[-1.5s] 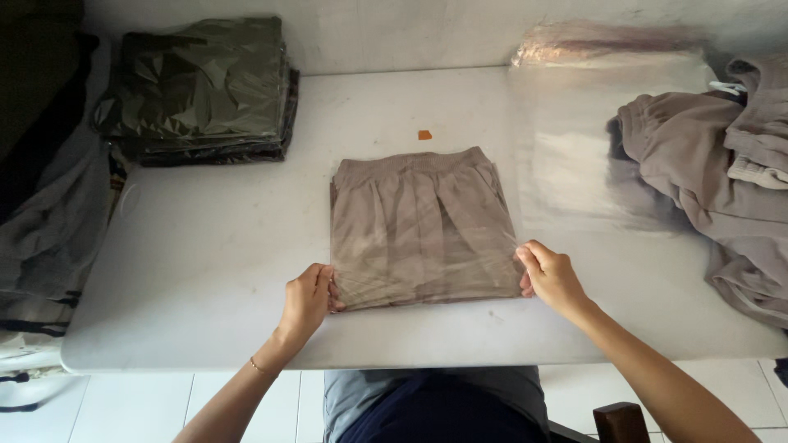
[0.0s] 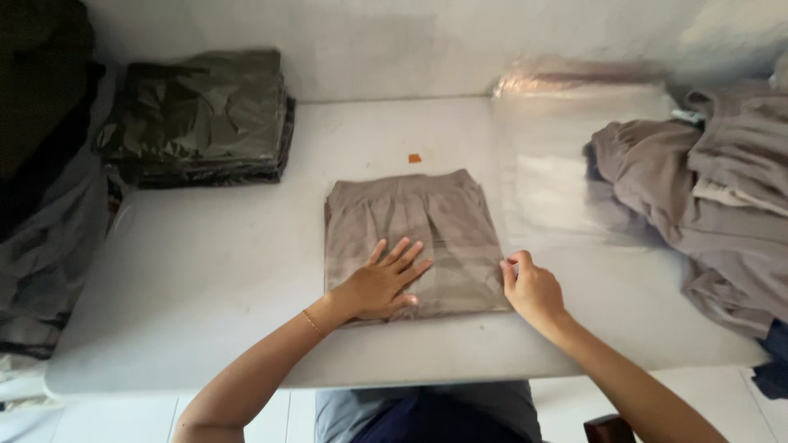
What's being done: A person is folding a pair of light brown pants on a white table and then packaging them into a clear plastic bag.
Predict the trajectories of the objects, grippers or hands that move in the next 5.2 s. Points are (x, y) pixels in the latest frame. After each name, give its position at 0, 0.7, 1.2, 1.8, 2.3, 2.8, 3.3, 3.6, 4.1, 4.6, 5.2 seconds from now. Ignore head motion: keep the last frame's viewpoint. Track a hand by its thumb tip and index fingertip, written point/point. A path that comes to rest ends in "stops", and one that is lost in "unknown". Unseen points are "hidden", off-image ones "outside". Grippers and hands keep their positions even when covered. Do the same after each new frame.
left hand: (421, 312)/(431, 269) (405, 275)/(396, 228) (406, 272)/(396, 231) (406, 269)/(396, 232) (405, 274)/(396, 256) (392, 293)/(374, 270) (388, 341)/(405, 327) (386, 289)/(397, 265) (344, 306)/(363, 280) (326, 365)/(335, 359) (315, 305)/(321, 320)
right hand: (505, 270)/(515, 267) (412, 259)/(415, 220) (411, 259)/(414, 223) (412, 257)/(411, 225) (408, 262)/(412, 228) (419, 220)/(409, 194) (397, 266)/(376, 239) (407, 247)/(395, 242) (490, 293)/(484, 280) (515, 345)/(497, 334) (534, 298)/(535, 296)

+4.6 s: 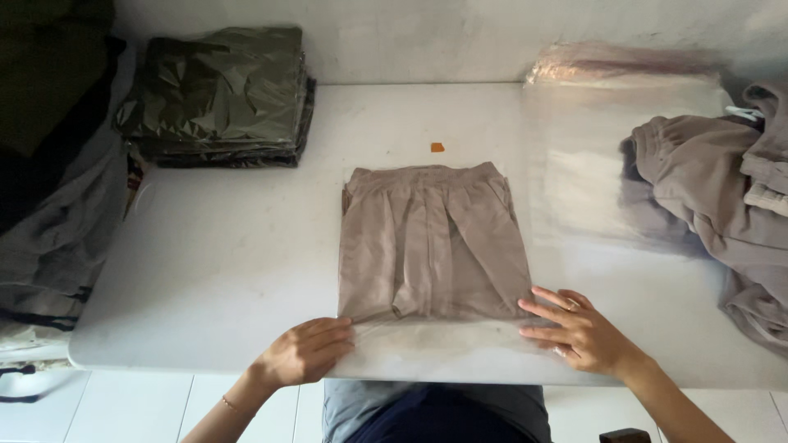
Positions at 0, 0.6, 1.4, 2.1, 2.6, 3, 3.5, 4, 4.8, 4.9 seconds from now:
folded light brown pants in a clear plastic bag: (432, 245) (430, 245) (432, 242) (429, 239) (431, 240) (430, 234) (438, 246) (419, 261) (388, 235) (360, 199)
left hand: (342, 358)/(351, 352) (333, 295)/(338, 310) (338, 298)/(329, 302) (345, 324)/(351, 298) (338, 323)/(360, 287) (341, 319)/(362, 276) (316, 246)/(331, 265) (333, 179)/(335, 209) (297, 208)/(293, 197) (265, 183)/(261, 171)
right hand: (539, 351)/(520, 339) (562, 303)/(563, 301) (523, 302)/(521, 301) (531, 314)/(517, 295) (536, 311)/(512, 285) (534, 282)/(517, 280) (585, 251)/(576, 259) (511, 199)/(509, 212) (470, 208)/(467, 197) (445, 178)/(444, 167)

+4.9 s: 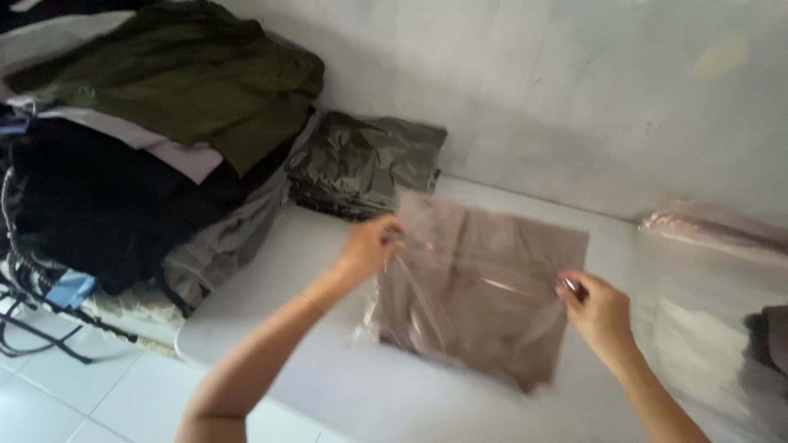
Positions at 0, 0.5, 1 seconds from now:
folded light brown pants in a clear plastic bag: (478, 289) (383, 140) (379, 154)
left hand: (402, 250)/(403, 240) (323, 102)/(326, 101) (377, 127)/(363, 124)
right hand: (563, 295)/(563, 284) (448, 138)/(447, 132) (431, 155)/(434, 150)

